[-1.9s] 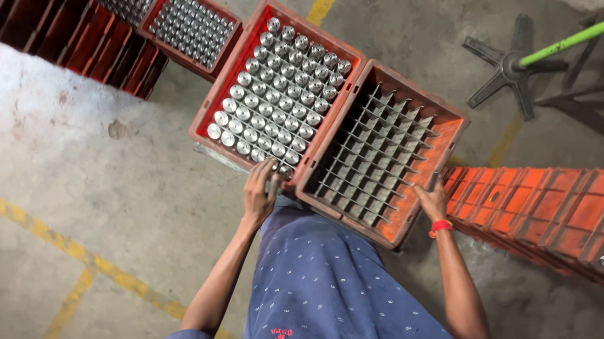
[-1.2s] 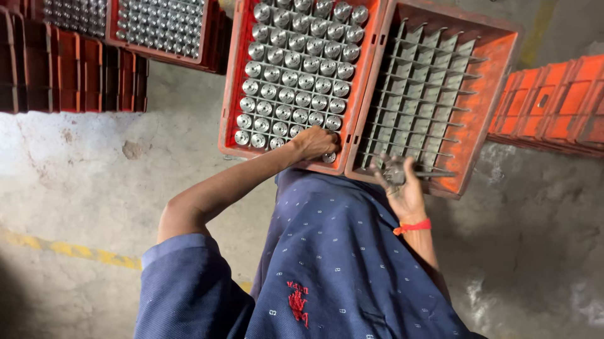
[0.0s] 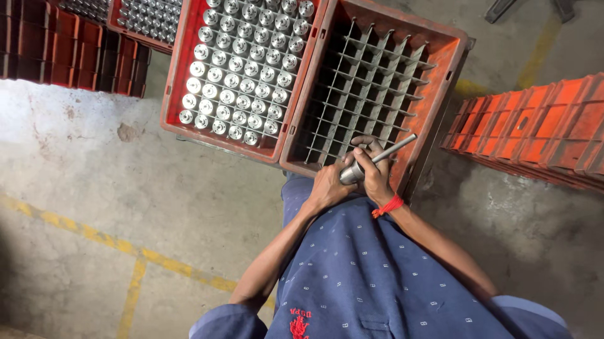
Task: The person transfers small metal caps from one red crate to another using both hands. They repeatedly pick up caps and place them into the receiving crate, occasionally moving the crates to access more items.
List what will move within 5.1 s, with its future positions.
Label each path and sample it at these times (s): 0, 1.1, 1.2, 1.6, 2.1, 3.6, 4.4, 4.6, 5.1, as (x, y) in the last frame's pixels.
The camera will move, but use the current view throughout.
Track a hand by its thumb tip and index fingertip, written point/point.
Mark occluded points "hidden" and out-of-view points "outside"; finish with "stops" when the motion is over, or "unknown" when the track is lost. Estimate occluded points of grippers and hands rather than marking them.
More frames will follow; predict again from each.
metal pin gauge with long handle: (379, 157) (376, 167) (378, 173) (378, 155) (375, 155) (375, 154) (388, 156) (393, 161) (387, 169)
silver metal cap: (349, 175) (301, 155) stops
silver metal cap: (271, 127) (274, 129) (267, 129) (324, 156) (342, 171) hidden (317, 159) stops
silver metal cap: (275, 112) (275, 112) (275, 112) (275, 112) (275, 112) (324, 159) (339, 168) (330, 164) (334, 164)
left hand: (357, 185)/(349, 170) (284, 140)/(278, 125) (276, 142)/(267, 125) (333, 166)/(332, 154) (350, 187)/(346, 169) (331, 169)/(328, 157) (342, 179)/(338, 159) (321, 176)/(333, 165) (291, 105)/(283, 89)
right hand: (357, 149)/(354, 142) (369, 155)/(359, 160) (368, 160)/(359, 162) (363, 143)/(364, 136) (356, 147)/(355, 139) (359, 143)/(360, 137) (373, 143)/(372, 138) (382, 148)/(382, 143) (374, 158)/(375, 152)

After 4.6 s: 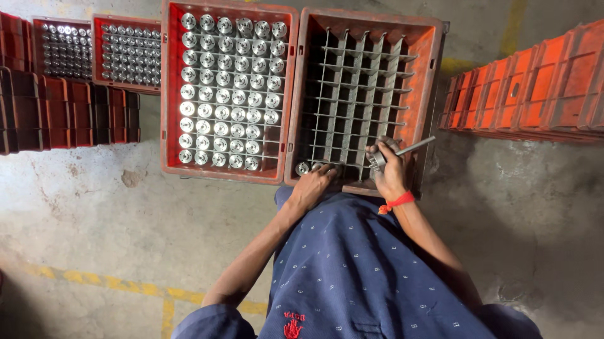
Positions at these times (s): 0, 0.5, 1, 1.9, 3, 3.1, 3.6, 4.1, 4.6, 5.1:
metal pin gauge with long handle: (394, 154) (391, 163) (383, 160) (409, 149) (389, 164) (385, 159) (385, 156) (419, 160) (405, 171) (403, 177)
silver metal cap: (271, 117) (273, 116) (291, 137) (350, 173) stops
silver metal cap: (273, 101) (273, 101) (273, 101) (273, 101) (285, 121) (317, 140) (359, 174) (370, 175) stops
left hand: (327, 184)/(337, 170) (283, 121)/(273, 107) (313, 131)/(305, 144) (333, 184)/(347, 164) (303, 125)/(301, 121) (337, 147)/(330, 145) (368, 187)/(358, 168) (351, 188)/(358, 175) (279, 84)/(267, 60) (275, 97)/(258, 84)
right hand: (381, 144)/(380, 139) (376, 155)/(375, 149) (367, 154)/(365, 147) (394, 140)/(394, 134) (373, 158)/(371, 151) (367, 152)/(366, 145) (364, 150)/(362, 145) (406, 150)/(406, 145) (391, 161)/(390, 156) (388, 167)/(387, 161)

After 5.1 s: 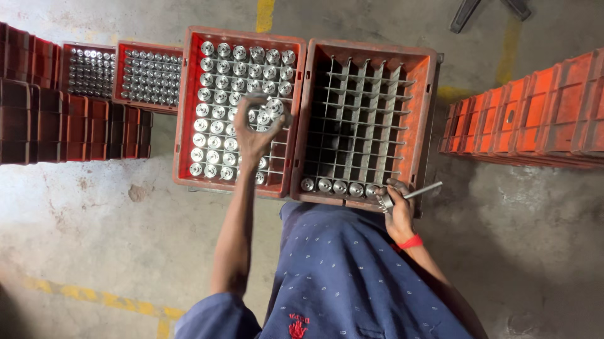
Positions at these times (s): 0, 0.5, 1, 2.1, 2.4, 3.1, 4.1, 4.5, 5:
metal pin gauge with long handle: (404, 196) (392, 173) (404, 181) (413, 199) (407, 200) (375, 174) (392, 181) (383, 180) (380, 182)
silver metal cap: (274, 108) (359, 193) (377, 198) hidden hidden (392, 195) stops
silver metal cap: (285, 89) (285, 89) (285, 89) (287, 87) (275, 100) (354, 194) (310, 169) stops
silver metal cap: (258, 162) (258, 162) (258, 162) (258, 162) (258, 162) (258, 162) (262, 162) (279, 157) (354, 199)
left hand: (282, 116)/(267, 104) (361, 204)/(357, 188) (383, 212)/(379, 198) (297, 93)/(280, 83) (274, 120)/(278, 99) (358, 208)/(352, 195) (276, 168)/(260, 158) (300, 153)/(299, 160) (360, 211)/(355, 196)
right hand: (389, 186)/(388, 180) (373, 163)/(372, 158) (384, 174)/(382, 169) (402, 188)/(401, 182) (393, 189)/(392, 181) (354, 172)/(349, 167) (377, 175)/(375, 169) (366, 173)/(364, 167) (358, 174)/(353, 170)

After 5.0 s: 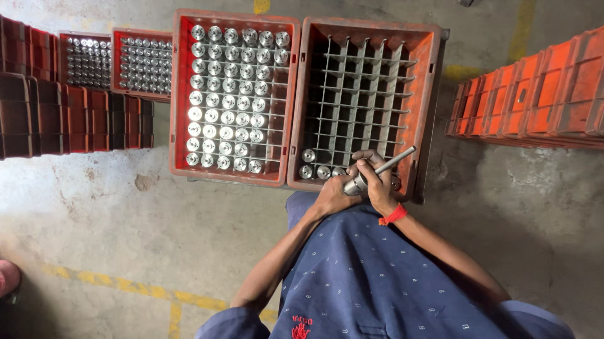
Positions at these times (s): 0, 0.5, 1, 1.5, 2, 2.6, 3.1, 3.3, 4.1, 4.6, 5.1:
metal pin gauge with long handle: (381, 169) (422, 158) (466, 138) (445, 96) (446, 102) (455, 100) (406, 183) (412, 187) (380, 152) (402, 155) (407, 171)
silver metal cap: (354, 186) (324, 157) stops
silver metal cap: (281, 57) (281, 57) (281, 57) (281, 57) (281, 57) (281, 57) (281, 57) (282, 56) (347, 173) (338, 167) (343, 160)
left hand: (361, 198)/(357, 183) (317, 173)/(326, 153) (193, 145)/(165, 147) (190, 132)/(184, 144) (199, 139)/(193, 152) (206, 134)/(184, 135) (294, 65)/(277, 41) (297, 62)/(285, 43) (352, 182)/(348, 169) (327, 182)/(333, 156) (287, 112)/(286, 102)
right hand: (358, 161)/(354, 156) (408, 146)/(408, 140) (451, 120)/(452, 119) (420, 107)/(428, 91) (424, 111)/(431, 98) (449, 86)/(459, 82) (404, 167)/(391, 172) (400, 175)/(389, 180) (360, 144)/(362, 136) (387, 145)/(387, 139) (390, 162)/(390, 157)

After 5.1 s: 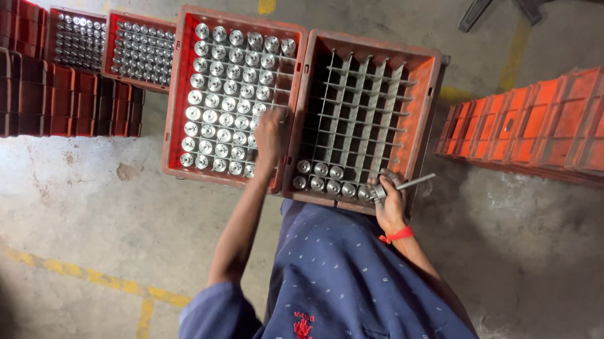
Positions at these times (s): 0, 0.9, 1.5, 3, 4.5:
metal pin gauge with long handle: (396, 187) (383, 181) (374, 176) (387, 188) (410, 192)
silver metal cap: (288, 46) (289, 120) (349, 195) (353, 176) (353, 176)
silver metal cap: (250, 170) (250, 170) (250, 170) (266, 154) (369, 178)
left hand: (284, 118)/(285, 108) (311, 125)/(303, 130) (357, 209)/(351, 193) (286, 154)/(275, 148) (263, 146)/(250, 130)
right hand: (381, 177)/(381, 172) (366, 173)/(366, 166) (355, 172)/(354, 165) (372, 181)/(369, 175) (397, 181)/(397, 176)

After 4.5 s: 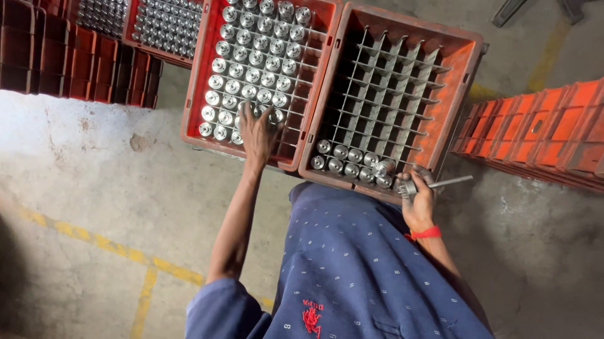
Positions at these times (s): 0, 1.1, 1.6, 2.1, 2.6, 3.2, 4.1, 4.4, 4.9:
metal pin gauge with long handle: (427, 186) (404, 176) (455, 190) (444, 195) (430, 191) (398, 168) (423, 178) (419, 179) (400, 163)
silver metal cap: (277, 116) (374, 191) (396, 173) (405, 172) stops
silver metal cap: (279, 100) (279, 100) (279, 100) (279, 100) (277, 104) (366, 179) (325, 132) stops
silver metal cap: (283, 84) (283, 84) (283, 84) (283, 84) (283, 84) (283, 84) (283, 84) (282, 84) (349, 151)
left hand: (280, 125)/(269, 107) (379, 208)/(378, 192) (374, 187)/(395, 176) (320, 146)/(325, 133) (285, 112)/(270, 99) (370, 193)/(369, 166) (286, 112)/(289, 99) (291, 90)/(279, 74) (354, 159)/(350, 152)
right hand: (414, 174)/(414, 168) (383, 168)/(382, 162) (446, 175)/(447, 169) (434, 180)/(434, 175) (416, 177)/(417, 172) (382, 154)/(382, 149) (410, 165)/(411, 159) (404, 169)/(403, 164) (383, 152)/(383, 145)

